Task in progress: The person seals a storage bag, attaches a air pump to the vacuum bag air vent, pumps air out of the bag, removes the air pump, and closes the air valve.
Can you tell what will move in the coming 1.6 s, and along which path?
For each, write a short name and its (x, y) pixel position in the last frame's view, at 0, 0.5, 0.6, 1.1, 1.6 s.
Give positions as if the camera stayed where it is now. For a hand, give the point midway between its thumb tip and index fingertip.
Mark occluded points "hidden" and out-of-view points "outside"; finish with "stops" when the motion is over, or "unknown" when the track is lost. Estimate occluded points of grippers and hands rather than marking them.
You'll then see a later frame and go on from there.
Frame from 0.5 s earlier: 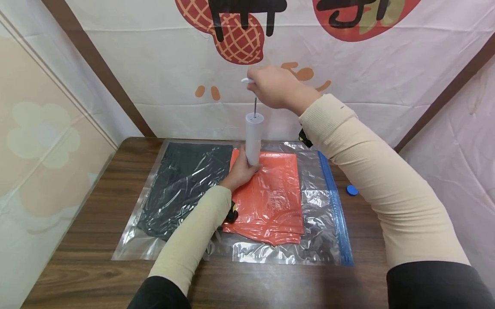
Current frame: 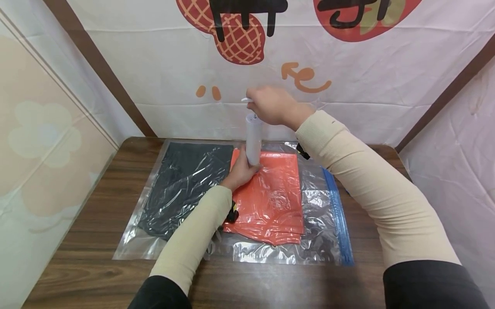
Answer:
right hand: (240, 106) (240, 111) (239, 110) (239, 94) (238, 75)

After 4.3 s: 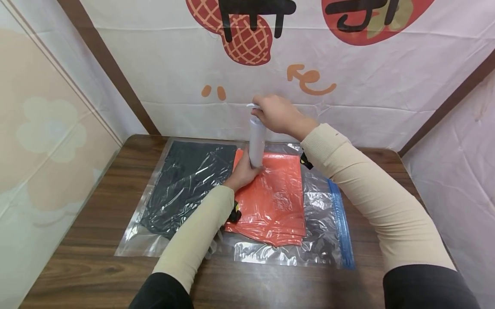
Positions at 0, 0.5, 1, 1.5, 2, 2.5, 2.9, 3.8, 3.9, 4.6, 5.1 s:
left hand: (250, 155) (249, 154) (248, 153) (246, 151) (245, 152) (245, 152) (246, 153) (242, 148) stops
right hand: (244, 114) (245, 115) (245, 109) (246, 127) (245, 130) (244, 130) (247, 129) (248, 131) (248, 130) (246, 130) (250, 131)

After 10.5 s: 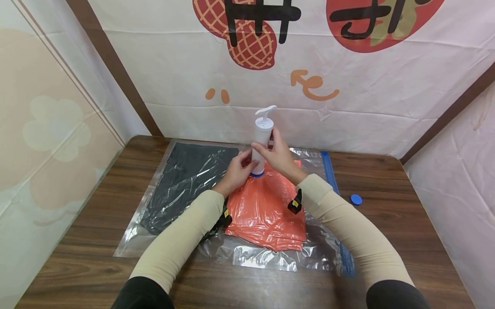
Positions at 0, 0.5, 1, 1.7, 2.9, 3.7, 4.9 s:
white hand air pump: (261, 142) (262, 142) (262, 141) (261, 141) (263, 141) (262, 141) (277, 137)
right hand: (248, 136) (251, 138) (250, 139) (250, 137) (249, 137) (248, 137) (265, 128)

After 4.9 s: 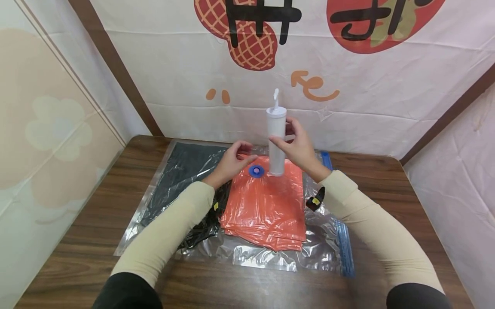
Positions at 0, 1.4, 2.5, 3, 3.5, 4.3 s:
white hand air pump: (277, 137) (388, 198) (397, 212) (397, 212) (397, 212) (394, 206)
right hand: (266, 128) (374, 183) (385, 202) unknown

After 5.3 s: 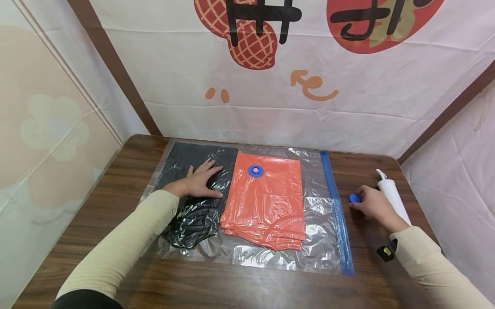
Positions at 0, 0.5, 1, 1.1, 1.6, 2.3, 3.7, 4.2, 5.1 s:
blue valve cap: (355, 198) (353, 196) (350, 178) (347, 174) (321, 164) (276, 163) (255, 168) stops
right hand: (345, 201) (344, 197) (338, 180) (335, 176) (310, 165) (265, 164) (244, 169) (245, 166) (246, 166)

